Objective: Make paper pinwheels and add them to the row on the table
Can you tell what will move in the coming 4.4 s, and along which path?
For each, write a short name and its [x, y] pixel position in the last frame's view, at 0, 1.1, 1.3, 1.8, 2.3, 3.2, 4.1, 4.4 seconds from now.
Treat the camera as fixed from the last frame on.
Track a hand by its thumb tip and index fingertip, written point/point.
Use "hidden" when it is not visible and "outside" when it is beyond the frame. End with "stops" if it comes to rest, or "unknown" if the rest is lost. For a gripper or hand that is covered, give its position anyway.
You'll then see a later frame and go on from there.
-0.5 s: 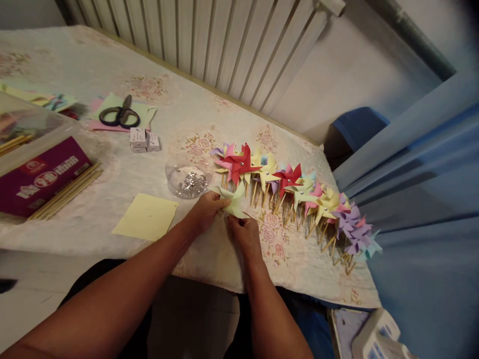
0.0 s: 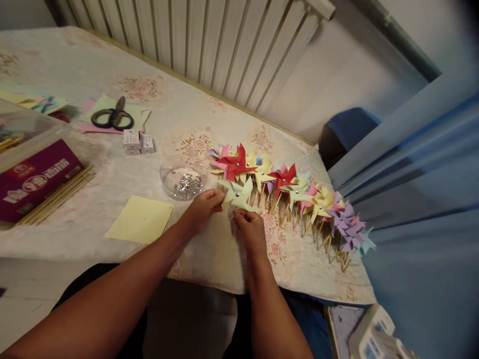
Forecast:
pale green paper pinwheel on a stick: [238, 195] [255, 191] [254, 190] [252, 185] [249, 182] [255, 188] stops
left hand: [226, 194]/[224, 201] [241, 225]/[240, 225] [240, 224]/[238, 224] [238, 221]/[237, 221] [238, 218]/[236, 219] [236, 225]/[236, 224] stops
right hand: [235, 213]/[233, 218] [246, 207]/[245, 205] [244, 205]/[244, 203] [271, 200]/[269, 192] [260, 202]/[257, 200] [281, 206]/[278, 187] [263, 212]/[254, 199] [268, 210]/[260, 198]

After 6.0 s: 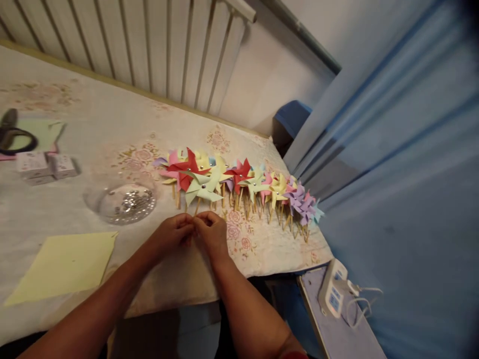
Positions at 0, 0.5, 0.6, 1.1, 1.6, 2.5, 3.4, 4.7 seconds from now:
pale green paper pinwheel on a stick: [202, 187] [216, 188] [221, 189] [244, 200] [266, 207] [274, 193] [276, 190] [273, 195]
left hand: [198, 226]/[195, 231] [197, 232]/[195, 232] [195, 231]/[193, 230] [183, 241]/[181, 243] [176, 252]/[181, 248] [176, 254]/[181, 252] stops
right hand: [194, 219]/[195, 221] [205, 222]/[204, 222] [210, 221]/[209, 222] [237, 228]/[233, 228] [260, 230]/[255, 231] [264, 215]/[260, 214] [266, 213]/[260, 211] [268, 224]/[267, 218]

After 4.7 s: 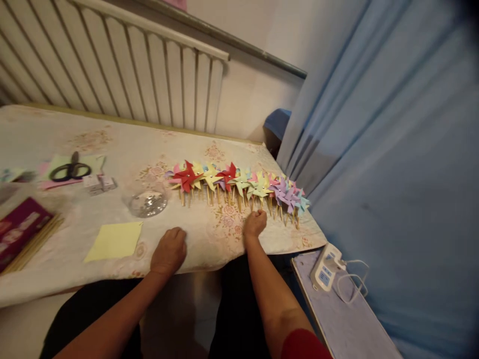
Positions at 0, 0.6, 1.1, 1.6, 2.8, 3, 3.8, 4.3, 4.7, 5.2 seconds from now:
yellow paper square with diagonal cuts: [115, 241] [115, 241] [115, 241] [120, 244] [144, 284] [149, 291] [149, 323] [148, 332] stops
left hand: [182, 240]/[186, 240] [181, 245]/[187, 243] [146, 247]/[141, 236] [108, 264]/[117, 255] [119, 293]/[139, 263] [125, 301]/[144, 267] [140, 305]/[147, 292] [148, 311]/[149, 308] stops
right hand: [258, 215]/[257, 210] [213, 228]/[210, 230] [209, 229]/[210, 231] [209, 228]/[210, 230] [161, 270]/[164, 265] [164, 274]/[168, 270] [156, 304]/[161, 302] [152, 313]/[156, 313] stops

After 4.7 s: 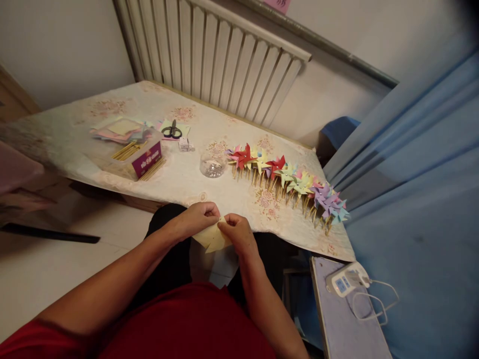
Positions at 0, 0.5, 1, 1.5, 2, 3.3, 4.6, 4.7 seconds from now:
yellow paper square with diagonal cuts: [213, 235] [213, 235] [212, 236] [214, 235] [224, 224] [230, 219] [219, 221] [219, 220]
left hand: [220, 220]/[217, 221] [220, 220]/[216, 222] [221, 220]/[218, 221] [222, 218]/[217, 220] [213, 216]/[214, 219] [223, 236]/[228, 224] [219, 215]/[225, 214] [218, 214]/[223, 212]
right hand: [219, 224]/[219, 226] [219, 224]/[219, 226] [218, 223]/[219, 227] [219, 223]/[220, 226] [235, 214]/[236, 216] [237, 217]/[234, 212] [235, 220]/[234, 216] [237, 220]/[237, 216]

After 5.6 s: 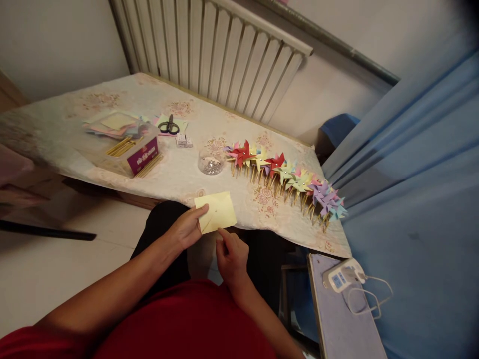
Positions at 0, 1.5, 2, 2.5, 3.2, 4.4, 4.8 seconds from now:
left hand: [211, 206]/[219, 201] [215, 211]/[222, 206] [214, 212]/[221, 206] [214, 212]/[221, 206] [218, 214]/[223, 207] [224, 226]/[228, 218] [224, 225]/[227, 216]
right hand: [220, 241]/[215, 230] [222, 235]/[219, 228] [223, 235]/[220, 229] [223, 236]/[219, 229] [227, 228]/[223, 231] [229, 227]/[225, 234] [230, 227]/[228, 233]

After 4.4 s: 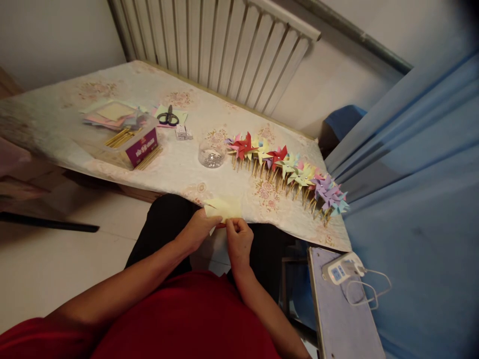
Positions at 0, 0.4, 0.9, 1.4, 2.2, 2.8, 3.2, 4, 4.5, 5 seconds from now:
left hand: [225, 219]/[228, 211] [225, 218]/[228, 209] [224, 219]/[228, 209] [222, 222]/[225, 216] [222, 224]/[226, 214] [228, 210]/[230, 208] [227, 209]/[228, 209] stops
right hand: [230, 221]/[226, 227] [230, 221]/[229, 226] [234, 212]/[234, 208] [227, 216]/[226, 211] [223, 217]/[223, 211] [228, 209]/[230, 203] [232, 210]/[231, 208] [233, 231]/[224, 220] [227, 220]/[224, 222] [229, 214]/[228, 220]

